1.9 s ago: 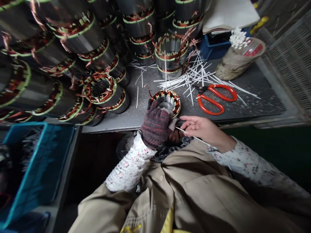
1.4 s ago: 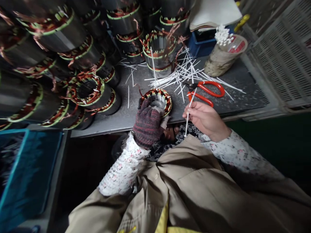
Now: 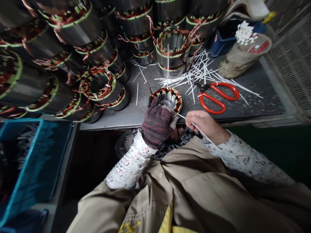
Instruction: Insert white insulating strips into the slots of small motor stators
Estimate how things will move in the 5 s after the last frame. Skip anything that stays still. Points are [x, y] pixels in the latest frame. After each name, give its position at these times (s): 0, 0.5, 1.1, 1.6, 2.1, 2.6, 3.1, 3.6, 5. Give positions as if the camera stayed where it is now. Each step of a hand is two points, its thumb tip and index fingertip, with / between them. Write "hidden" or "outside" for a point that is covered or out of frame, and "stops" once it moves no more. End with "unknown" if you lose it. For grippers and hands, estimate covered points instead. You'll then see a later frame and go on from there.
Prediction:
white insulating strip: [198, 129] [198, 130] [199, 133] [199, 133] [200, 137] [195, 134] [194, 130] [193, 126] [189, 112]
left hand: [176, 117]/[172, 114] [176, 117]/[172, 114] [175, 117]/[172, 114] [176, 117]/[172, 114] [178, 116]/[174, 114] [175, 116]/[174, 113] [176, 116]/[176, 98] [175, 116]/[174, 96] [177, 115]/[178, 105]
right hand: [183, 120]/[189, 126] [185, 120]/[193, 127] [183, 119]/[189, 125] [183, 120]/[189, 126] [180, 118]/[185, 126] [176, 113]/[180, 120] [171, 108]/[182, 111] [173, 116]/[183, 113] [194, 115]/[192, 127]

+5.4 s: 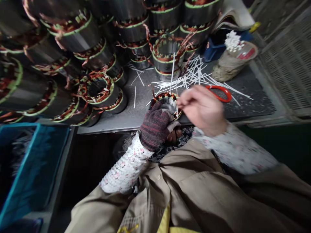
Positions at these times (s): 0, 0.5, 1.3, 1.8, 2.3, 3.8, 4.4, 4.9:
copper-wound motor stator: [166, 108] [165, 108] [165, 110] [166, 110] [134, 109] [80, 78] stops
copper-wound motor stator: [168, 53] [168, 53] [168, 53] [168, 53] [168, 53] [159, 104] [161, 108] [158, 106]
red-handled scissors: [214, 94] [205, 97] [202, 111] [199, 119] [213, 94] [215, 91] stops
white insulating strip: [177, 109] [184, 108] [184, 108] hidden hidden hidden hidden hidden
white insulating strip: hidden hidden hidden hidden hidden [190, 89] [200, 105] [178, 124]
left hand: [178, 121]/[171, 120] [177, 121]/[173, 111] [173, 126]/[170, 115] [174, 125]/[171, 117] [137, 104]/[140, 101] [173, 114]/[167, 108] [171, 115]/[170, 109] [174, 125]/[164, 114]
right hand: [186, 89]/[189, 105] [214, 103]/[206, 91] [192, 108]/[189, 99] [196, 120]/[188, 113] [209, 97]/[209, 87] [188, 83]/[189, 88] [195, 109]/[192, 109] [191, 135]/[187, 140]

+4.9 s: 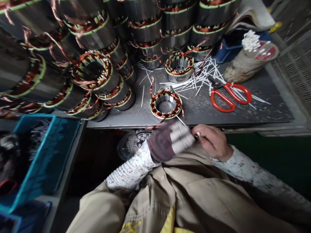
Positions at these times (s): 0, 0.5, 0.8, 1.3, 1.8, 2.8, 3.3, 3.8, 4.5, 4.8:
copper-wound motor stator: [166, 106] [170, 107] [170, 107] [169, 107] [170, 107] [169, 107] [172, 108] [175, 108] [180, 107] [171, 106]
white insulating strip: [186, 125] [183, 114] [184, 116] [183, 112] [184, 114] [185, 119] [181, 97] [185, 98] hidden hidden
white insulating strip: hidden hidden hidden hidden hidden hidden hidden hidden [266, 52] [278, 56]
left hand: [180, 126]/[171, 114] [177, 113]/[172, 96] [178, 113]/[181, 110] [177, 111]/[181, 107] [178, 113]/[183, 109] [179, 117]/[174, 117] [180, 122]/[180, 112] [172, 118]/[175, 115] [178, 122]/[182, 117] [181, 118]/[183, 113]
right hand: [198, 137]/[194, 142] [183, 115]/[182, 118] [185, 116]/[186, 123] [183, 115]/[182, 120] [182, 113]/[184, 119] [198, 118]/[204, 131] [175, 109]/[176, 110] [181, 121]/[182, 121] [257, 54]/[264, 60] [263, 65]/[261, 67]

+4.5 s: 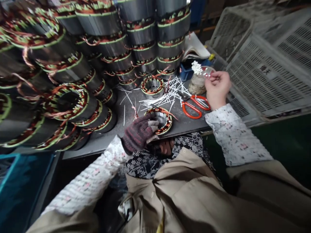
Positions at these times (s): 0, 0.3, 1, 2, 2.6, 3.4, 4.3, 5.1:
copper-wound motor stator: [158, 122] [151, 122] [150, 123] [150, 122] [156, 122] [157, 121] [152, 121] [151, 122]
white insulating strip: [208, 75] [212, 79] [167, 129] [166, 126] [169, 110] hidden hidden hidden
white insulating strip: hidden hidden hidden hidden hidden hidden [172, 136] [164, 129]
left hand: [158, 136]/[161, 131] [160, 132]/[160, 127] [161, 128]/[153, 113] [159, 128]/[158, 125] [161, 133]/[164, 125] [161, 134]/[158, 133] [162, 131]/[158, 116] [160, 128]/[162, 124]
right hand: [203, 76]/[209, 80] [206, 85]/[206, 86] [174, 134]/[172, 138] [169, 130]/[173, 137] [162, 116]/[162, 120] unknown

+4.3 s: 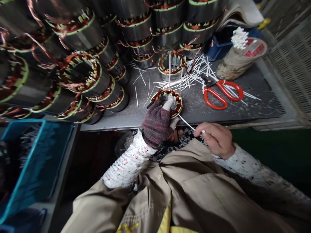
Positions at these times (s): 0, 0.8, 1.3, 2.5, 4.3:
copper-wound motor stator: [167, 104] [166, 105] [164, 107] [165, 108] [98, 82]
red-handled scissors: [219, 90] [219, 90] [219, 90] [216, 93] [206, 100]
white insulating strip: [188, 124] [180, 115] [182, 116] [178, 103] hidden
left hand: [177, 117]/[176, 99] [175, 113]/[178, 109] [177, 114]/[180, 111] [178, 123]/[168, 116] [90, 82]/[102, 86]
right hand: [203, 133]/[199, 141] [183, 115]/[183, 123] [181, 115]/[191, 127] [220, 98]/[217, 83] [205, 104]/[205, 97]

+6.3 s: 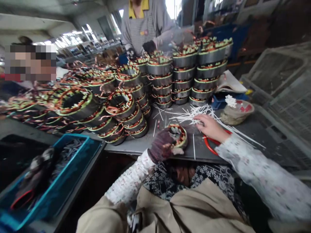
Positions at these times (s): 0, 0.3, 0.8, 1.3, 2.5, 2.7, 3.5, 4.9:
white insulating strip: hidden hidden hidden [238, 102] [191, 145] [190, 145] [190, 145] hidden
left hand: [185, 150]/[181, 140] [183, 141]/[186, 138] [188, 154]/[185, 139] [190, 147]/[189, 145] [188, 144]/[190, 142] [188, 144]/[191, 142] [188, 146]/[192, 143] [179, 144]/[179, 141]
right hand: [195, 124]/[190, 120] [194, 141]/[186, 140] [192, 138]/[192, 139] [240, 105]/[241, 105] [193, 146]/[192, 152] [191, 145]/[195, 153] [189, 144]/[196, 151] [183, 148]/[184, 147]

